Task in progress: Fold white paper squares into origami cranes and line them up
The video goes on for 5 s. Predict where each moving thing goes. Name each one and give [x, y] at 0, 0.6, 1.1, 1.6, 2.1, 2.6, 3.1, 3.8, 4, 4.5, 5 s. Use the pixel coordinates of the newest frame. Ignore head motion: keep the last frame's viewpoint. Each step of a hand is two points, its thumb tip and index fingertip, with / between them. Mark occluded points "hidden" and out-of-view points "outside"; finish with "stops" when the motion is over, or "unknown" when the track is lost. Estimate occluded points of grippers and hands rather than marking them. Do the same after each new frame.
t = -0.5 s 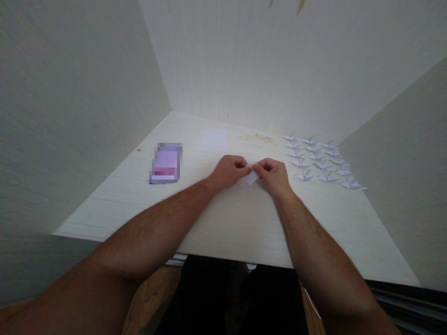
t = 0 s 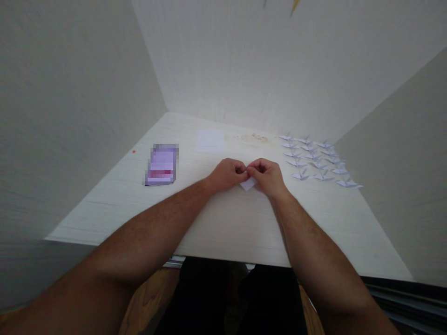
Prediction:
folded white origami paper: [248, 182] [251, 172] [252, 173] [246, 163] [243, 163] [245, 165] [248, 163] [245, 161] [247, 163] [248, 169] [252, 164]
left hand: [251, 174]/[244, 179] [247, 169]/[244, 174] [252, 169]/[250, 167] [245, 164]/[242, 154] [242, 161]/[241, 155] [245, 161]/[244, 154] [244, 160]/[243, 154] [242, 158]/[242, 153] [245, 160]/[244, 155] [248, 163]/[247, 165] [253, 170]/[251, 152]
right hand: [248, 169]/[249, 170] [256, 161]/[257, 164] [255, 161]/[255, 164] [253, 163]/[253, 159] [251, 165]/[249, 161] [250, 166]/[251, 163] [254, 163]/[256, 163] [255, 161]/[254, 160] [253, 163]/[254, 160] [254, 164]/[251, 162] [259, 161]/[257, 158]

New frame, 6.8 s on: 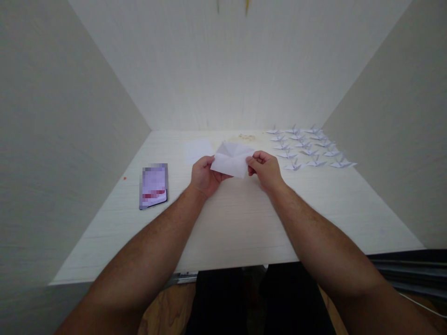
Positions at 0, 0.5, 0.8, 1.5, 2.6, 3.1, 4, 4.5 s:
left hand: [216, 158]/[228, 155] [220, 154]/[229, 155] [227, 155]/[233, 158] [232, 158]/[230, 162] [234, 165]/[228, 161] [231, 161]/[226, 158] [234, 163]/[231, 164] [238, 166]/[234, 170]
right hand: [246, 158]/[252, 163] [247, 157]/[251, 163] [244, 158]/[248, 163] [241, 164]/[244, 162] [245, 159]/[246, 161] [239, 167]/[243, 169] [237, 169]/[244, 172] [237, 170]/[245, 177]

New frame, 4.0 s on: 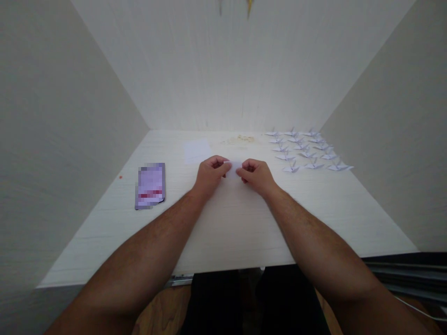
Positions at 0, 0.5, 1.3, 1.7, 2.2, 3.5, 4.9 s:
left hand: [232, 164]/[229, 165] [237, 167]/[232, 171] [233, 162]/[229, 166] [233, 163]/[228, 167] [231, 163]/[227, 168] [235, 176]/[228, 177] [231, 182]/[229, 182]
right hand: [236, 170]/[242, 173] [235, 171]/[243, 178] [234, 168]/[240, 176] [244, 164]/[242, 160] [243, 166]/[241, 161] [240, 175]/[241, 173] [242, 175]/[242, 170]

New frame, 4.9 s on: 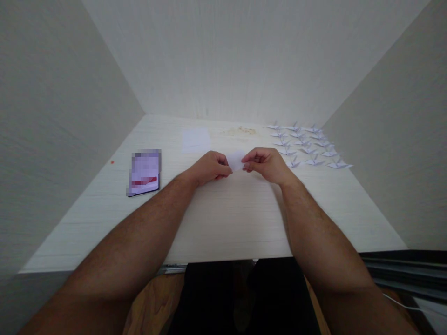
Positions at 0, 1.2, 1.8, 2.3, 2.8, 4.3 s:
left hand: [230, 174]/[228, 174] [232, 175]/[228, 174] [231, 174]/[229, 175] [233, 173]/[230, 174] [233, 173]/[230, 174] [238, 163]/[231, 168]
right hand: [242, 166]/[243, 162] [242, 163]/[245, 163] [242, 163]/[246, 163] [242, 159]/[245, 160] [242, 159]/[246, 160] [238, 160]/[242, 151]

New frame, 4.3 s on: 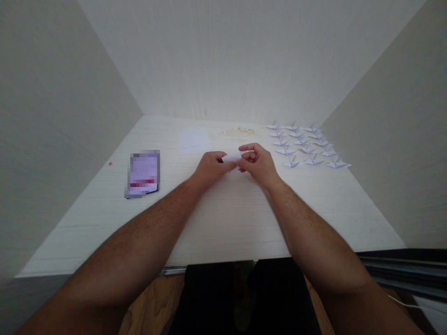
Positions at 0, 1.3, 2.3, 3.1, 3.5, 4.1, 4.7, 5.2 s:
left hand: [237, 164]/[230, 168] [234, 157]/[227, 163] [229, 150]/[223, 158] [236, 159]/[229, 160] [239, 164]/[233, 158] [234, 153]/[229, 158] [232, 152]/[225, 156] [238, 158]/[232, 163]
right hand: [237, 161]/[241, 152] [233, 165]/[237, 168] [231, 162]/[236, 166] [234, 167]/[238, 171] [233, 167]/[239, 171] [234, 168]/[240, 172] [234, 168]/[237, 169] [240, 155]/[243, 156]

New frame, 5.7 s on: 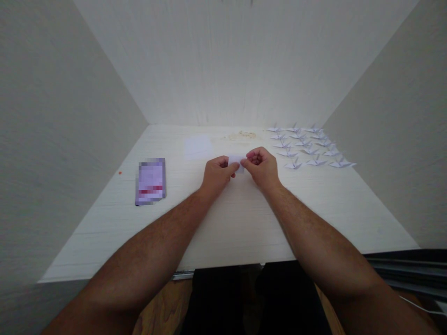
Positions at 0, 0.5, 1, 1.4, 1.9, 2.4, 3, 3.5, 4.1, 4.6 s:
right hand: [242, 160]/[248, 157] [241, 160]/[247, 157] [242, 161]/[242, 159] [242, 163]/[238, 164] [240, 166]/[235, 168] [240, 162]/[242, 162] [237, 163]/[243, 166] stops

